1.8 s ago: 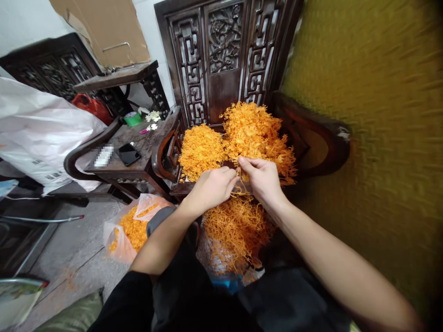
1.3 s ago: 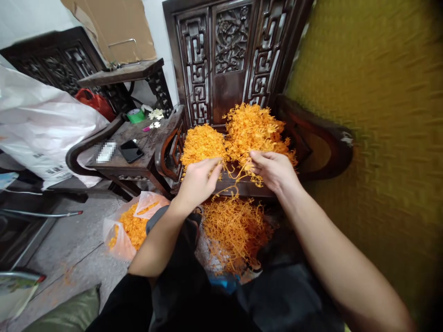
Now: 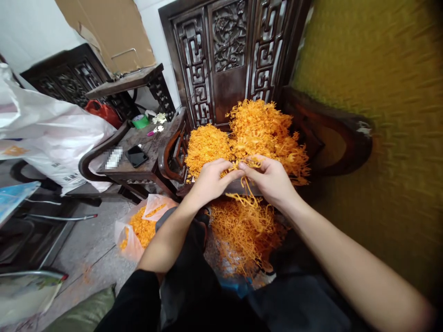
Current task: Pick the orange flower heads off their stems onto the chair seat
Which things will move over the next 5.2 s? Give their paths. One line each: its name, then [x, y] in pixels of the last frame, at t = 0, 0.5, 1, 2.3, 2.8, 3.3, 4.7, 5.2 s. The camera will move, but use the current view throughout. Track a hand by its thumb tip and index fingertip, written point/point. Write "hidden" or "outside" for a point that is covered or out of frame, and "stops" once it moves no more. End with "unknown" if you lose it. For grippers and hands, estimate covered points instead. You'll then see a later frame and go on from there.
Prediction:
orange plastic flower sprig: [244, 184] [268, 187] [240, 165] [256, 186] [239, 173] [243, 172] hidden hidden
left hand: [245, 171]/[234, 177] [259, 194]/[249, 202] [223, 157]/[221, 167] [201, 141]/[201, 142] [222, 156]/[224, 158] [243, 178]/[248, 165] unknown
right hand: [237, 165]/[241, 168] [268, 139]/[272, 153] [239, 160]/[243, 171] [241, 168]/[244, 178] [241, 174]/[251, 187] [244, 176]/[244, 181] [267, 168]/[263, 169] [268, 162]/[267, 167]

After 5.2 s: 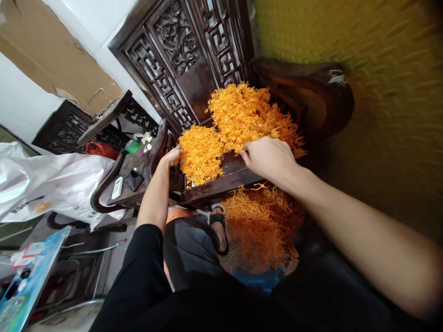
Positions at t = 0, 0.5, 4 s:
left hand: [185, 152]/[181, 142] [193, 149]/[186, 148] [252, 202]/[248, 195]
right hand: [244, 152]/[249, 155] [247, 149]/[251, 153] [275, 125]/[279, 123]

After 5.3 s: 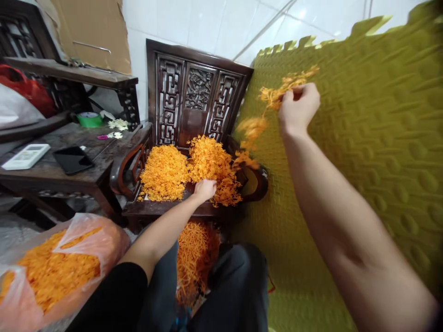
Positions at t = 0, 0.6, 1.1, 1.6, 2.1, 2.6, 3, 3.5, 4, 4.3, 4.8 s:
orange plastic flower sprig: [270, 103] [262, 103] [232, 159] [200, 196] [198, 194] [202, 197] [200, 190] [199, 188] [195, 190] [194, 201] [210, 197]
left hand: [215, 187]/[216, 184] [227, 192]/[225, 180] unknown
right hand: [280, 96]/[278, 99] [279, 97]/[281, 100] [246, 146]/[246, 142] [206, 182]/[203, 179] [202, 189]/[200, 183] [214, 187]/[209, 186] [209, 183]/[209, 181] [206, 185]/[209, 180] [201, 186]/[202, 188] [205, 184]/[207, 193] [217, 187]/[221, 196]

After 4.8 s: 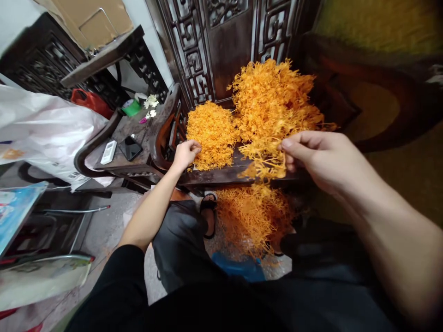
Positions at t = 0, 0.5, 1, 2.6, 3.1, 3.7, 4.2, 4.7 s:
orange plastic flower sprig: [265, 161] [249, 166] [239, 167] [258, 171] [253, 163] [255, 166] [246, 178] [246, 166]
left hand: [200, 150]/[201, 149] [199, 149]/[202, 146] [228, 147]/[231, 141] [201, 148]/[203, 142] [229, 152]/[227, 156] [219, 134]/[224, 133] [197, 125]/[198, 123] [211, 141]/[213, 130]
right hand: [276, 142]/[288, 157] [253, 147]/[263, 160] [244, 152]/[251, 163] [267, 154]/[274, 163] [276, 144]/[282, 155] [268, 146]/[278, 156] [242, 158]/[258, 167] [255, 150]/[268, 156]

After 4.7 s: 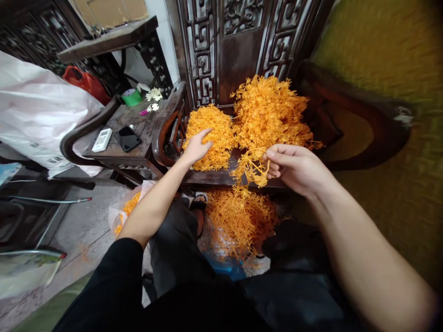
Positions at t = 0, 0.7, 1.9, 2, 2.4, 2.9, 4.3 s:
orange plastic flower sprig: [252, 169] [252, 179] [249, 174] [248, 174] [255, 175] [273, 181] [264, 177]
left hand: [215, 142]/[217, 131] [248, 164]/[244, 162] [246, 176]/[255, 152] [247, 169]/[251, 154] [216, 148]/[216, 151] [239, 152]/[245, 143] [242, 155]/[242, 157]
right hand: [263, 154]/[273, 161] [258, 153]/[269, 163] [255, 156]/[262, 166] [255, 156]/[261, 166] [265, 160]/[276, 166] [288, 148]/[291, 151] [240, 169]/[249, 170]

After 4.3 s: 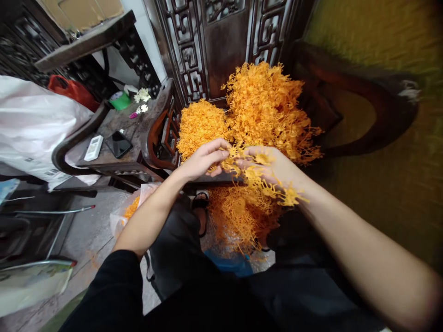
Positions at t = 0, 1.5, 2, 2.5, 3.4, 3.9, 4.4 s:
orange plastic flower sprig: [256, 173] [254, 183] [269, 180] [286, 176] [269, 177] [279, 172] [269, 203]
left hand: [230, 152]/[233, 154] [199, 145]/[197, 139] [235, 165]/[239, 141] [208, 151]/[206, 144] [237, 137]/[240, 144] [242, 163]/[245, 156] [240, 192]/[247, 194]
right hand: [228, 168]/[240, 167] [248, 169]/[250, 172] unknown

